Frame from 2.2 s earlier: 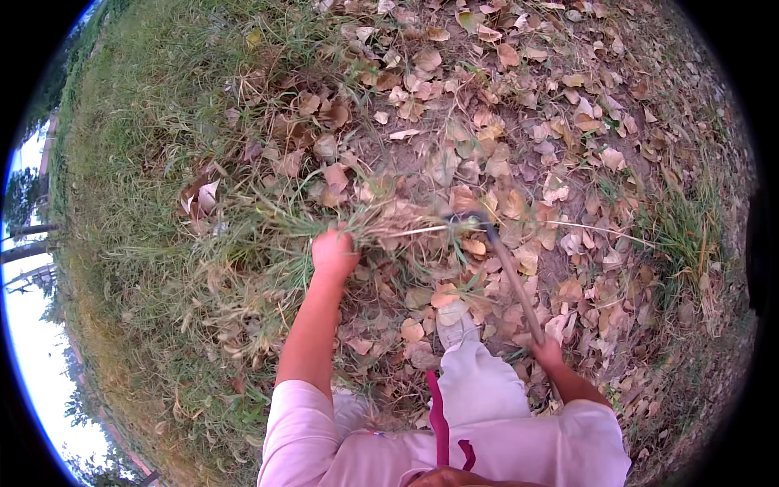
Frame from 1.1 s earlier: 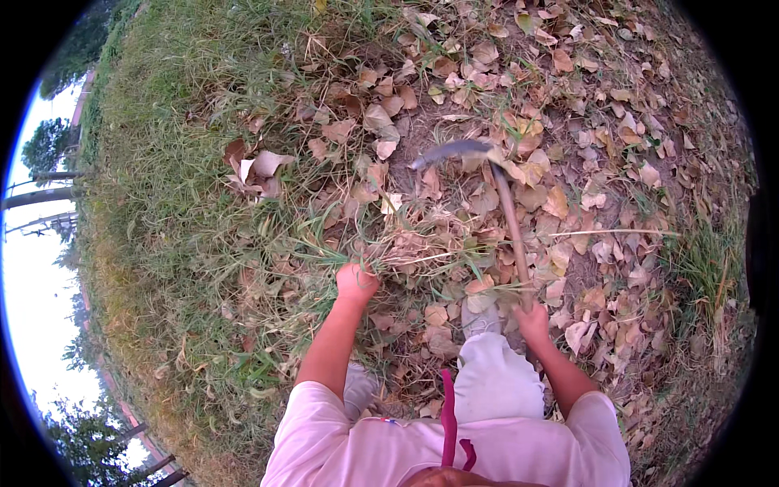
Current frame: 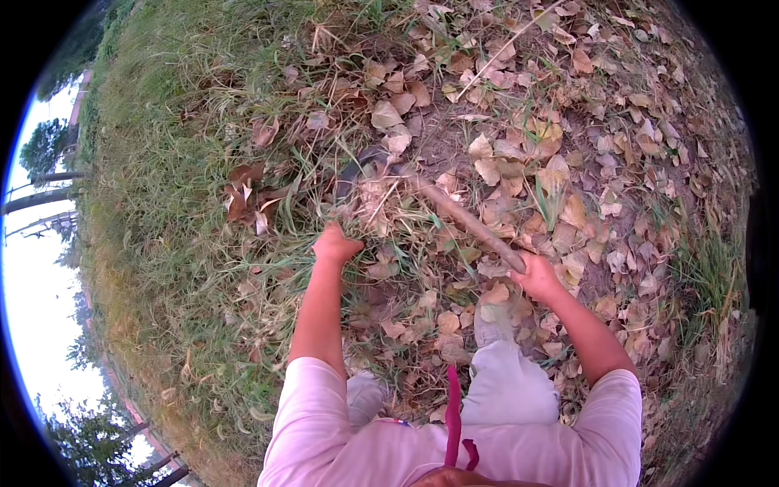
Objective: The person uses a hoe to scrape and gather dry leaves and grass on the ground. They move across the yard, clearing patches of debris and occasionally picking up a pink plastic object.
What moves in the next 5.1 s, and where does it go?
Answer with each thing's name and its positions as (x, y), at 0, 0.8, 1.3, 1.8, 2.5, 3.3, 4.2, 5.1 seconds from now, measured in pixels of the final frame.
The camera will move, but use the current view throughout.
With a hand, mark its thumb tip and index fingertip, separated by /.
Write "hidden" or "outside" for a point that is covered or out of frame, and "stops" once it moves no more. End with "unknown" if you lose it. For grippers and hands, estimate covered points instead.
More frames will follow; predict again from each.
wooden-handled sickle: (448, 206) (531, 283) (456, 200) (505, 243) (494, 233) (493, 322) (566, 285) (602, 358)
large bundle of grass and weeds: (353, 222) (368, 277) (364, 267) (370, 278) (379, 330) (351, 278) (378, 299) (370, 427)
left hand: (359, 246)/(335, 228) (373, 295)/(356, 292) (372, 294)/(353, 291) (375, 300)/(361, 299) (381, 346)/(375, 329) (354, 276)/(361, 238) (366, 343)/(350, 334) (375, 454)/(359, 434)
right hand: (509, 273)/(516, 267) (556, 360)/(562, 352) (500, 273)/(508, 266) (529, 334)/(537, 324) (515, 313)/(523, 306) (534, 362)/(535, 358) (549, 359)/(553, 356) (575, 406)/(576, 401)

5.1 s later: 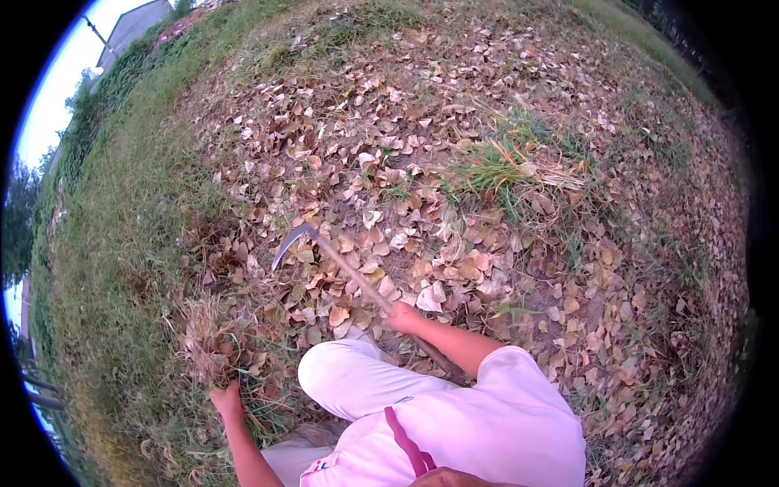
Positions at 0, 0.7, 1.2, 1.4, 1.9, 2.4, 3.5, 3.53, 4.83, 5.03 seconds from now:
wooden-handled sickle: (359, 280) (389, 292) (381, 319) (421, 291) (423, 310) (346, 297) (242, 267) (241, 264) (292, 252) (300, 245)
large bundle of grass and weeds: (219, 356) (204, 360) (164, 387) (127, 371) (560, 202) hidden hidden hidden hidden hidden
left hand: (232, 382)/(224, 375) (226, 379)/(219, 376) (179, 399)/(172, 403) (147, 378)/(145, 386) (451, 304)/(464, 231) (362, 431)/(360, 423) (313, 416)/(326, 422) (309, 416)/(321, 422) (251, 318)/(236, 292) (270, 306)/(272, 279)
right hand: (388, 324)/(394, 323) (421, 334)/(425, 330) (428, 345)/(429, 340) (449, 331)/(453, 327) (442, 355)/(448, 355) (385, 351)/(389, 347) (258, 292)/(259, 290) (257, 291)/(258, 288) (299, 298)/(302, 296) (301, 290)/(304, 290)

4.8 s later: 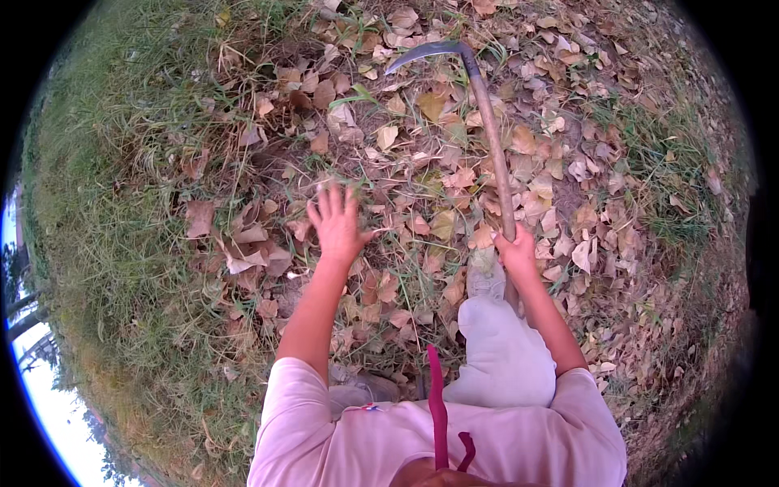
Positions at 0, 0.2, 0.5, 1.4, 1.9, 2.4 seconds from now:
wooden-handled sickle: (497, 152) (512, 146) (509, 151) outside outside (284, 433)
small tuft of green grass: (408, 225) (408, 225) (403, 220) outside outside hidden
left hand: (372, 238)/(350, 188) (406, 219)/(425, 176) (384, 236)/(379, 235) (199, 482)/(214, 479) (289, 441)/(288, 434) (326, 424)/(320, 415)
right hand: (496, 237)/(501, 236) (500, 223)/(505, 224) (500, 227)/(505, 228) (527, 479)/(536, 473) outside (322, 453)/(326, 449)

